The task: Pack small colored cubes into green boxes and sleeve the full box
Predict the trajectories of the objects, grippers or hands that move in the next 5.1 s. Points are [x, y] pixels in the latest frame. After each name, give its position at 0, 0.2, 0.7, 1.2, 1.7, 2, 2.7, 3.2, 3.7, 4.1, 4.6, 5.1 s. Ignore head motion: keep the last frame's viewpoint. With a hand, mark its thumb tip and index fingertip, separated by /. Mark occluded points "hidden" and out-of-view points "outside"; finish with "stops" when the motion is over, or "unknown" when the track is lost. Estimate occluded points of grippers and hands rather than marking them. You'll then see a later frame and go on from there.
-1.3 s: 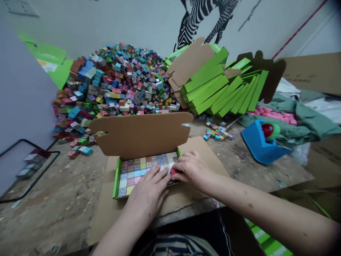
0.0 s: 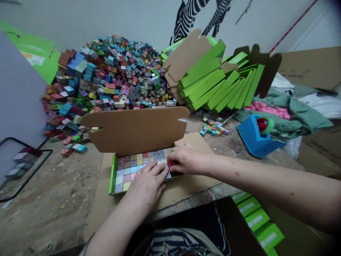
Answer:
magenta and grey cube pair: hidden hidden hidden hidden [192, 159] [192, 159] [192, 159] [182, 160] [171, 171] [172, 172] [173, 172] hidden
left hand: [163, 183]/[169, 168] [164, 181]/[170, 169] [166, 180]/[170, 169] [163, 183]/[169, 169] [163, 184]/[167, 176] [162, 185]/[168, 168] [165, 182]/[169, 170] [164, 182]/[167, 170] [163, 182]/[167, 168] [164, 182]/[168, 169] [170, 186]/[170, 168] [176, 167]/[177, 161]
right hand: [170, 168]/[170, 165] [170, 165]/[169, 166] [171, 167]/[168, 166] [171, 169]/[167, 166] [177, 177]/[167, 168] [169, 165]/[169, 162] [203, 143]/[202, 144] [185, 162]/[180, 159] [176, 174]/[171, 171] [176, 172]/[171, 172] [179, 173]/[173, 170] [190, 175]/[185, 162]

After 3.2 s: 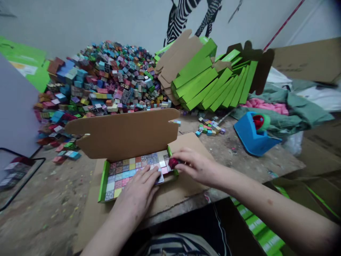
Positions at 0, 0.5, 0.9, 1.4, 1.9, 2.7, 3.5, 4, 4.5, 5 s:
magenta and grey cube pair: [174, 163] [164, 175] [165, 175] [166, 176] hidden hidden hidden hidden hidden hidden
left hand: [156, 186]/[160, 173] [156, 187]/[160, 171] [157, 187]/[162, 173] [162, 190]/[163, 172] [169, 171]/[170, 164] [170, 173]/[173, 169] [171, 174]/[175, 170] [171, 174]/[175, 163] [172, 174]/[178, 171] [178, 176]/[174, 174]
right hand: [177, 165]/[172, 162] [169, 177]/[165, 174] [169, 175]/[165, 176] [172, 176]/[166, 174] [183, 178]/[177, 165] [187, 187]/[180, 183] [179, 185]/[177, 173] stops

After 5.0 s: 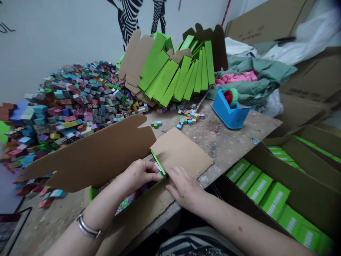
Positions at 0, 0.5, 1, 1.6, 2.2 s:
right hand: [168, 186]/[165, 174] [169, 186]/[165, 175] [160, 174]/[163, 170] [160, 170]/[163, 171] [162, 171]/[164, 172]

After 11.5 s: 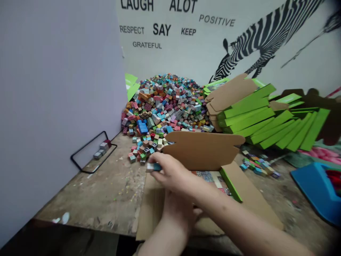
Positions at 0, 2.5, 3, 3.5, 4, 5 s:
teal and white cube row: [155, 167] [189, 171] stops
brown patterned cube pair: hidden [139, 156] [144, 166] [162, 183] [163, 183] [199, 178]
orange-pink patterned cube: hidden hidden hidden [159, 190] [152, 195] [160, 189]
dark cube with white pattern: hidden hidden hidden hidden [159, 183] [168, 182]
left hand: [201, 204]/[192, 178] [149, 157]/[144, 148] [147, 161]/[140, 153] [158, 177]/[159, 171] [151, 186]/[151, 174] [154, 187]/[152, 182]

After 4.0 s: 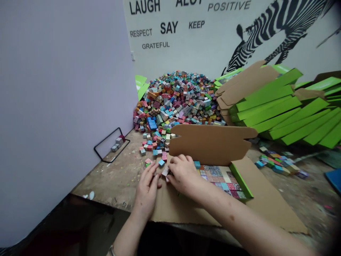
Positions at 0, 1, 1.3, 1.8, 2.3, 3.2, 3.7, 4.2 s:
brown patterned cube pair: [169, 173] [205, 171] [205, 173] [200, 172] stops
orange-pink patterned cube: [159, 183] [167, 179] [167, 179] [167, 177] [165, 179] [164, 181] [171, 181] [186, 185]
dark cube with white pattern: [165, 172] [173, 171] [173, 171] [173, 171] [173, 171] [167, 173] [215, 166] [207, 167]
left hand: [158, 175]/[158, 164] [161, 176]/[159, 172] [161, 177]/[162, 176] [166, 181]/[164, 171] [165, 181]/[165, 172] [165, 183]/[166, 178] [173, 184]/[175, 174] [188, 189]/[191, 180]
right hand: [168, 173]/[169, 170] [205, 169]/[210, 173] [208, 174]/[211, 179] [206, 179]/[202, 170] [207, 191]/[200, 183] [170, 176]/[169, 174] [213, 170]/[208, 163] [209, 168]/[208, 163]

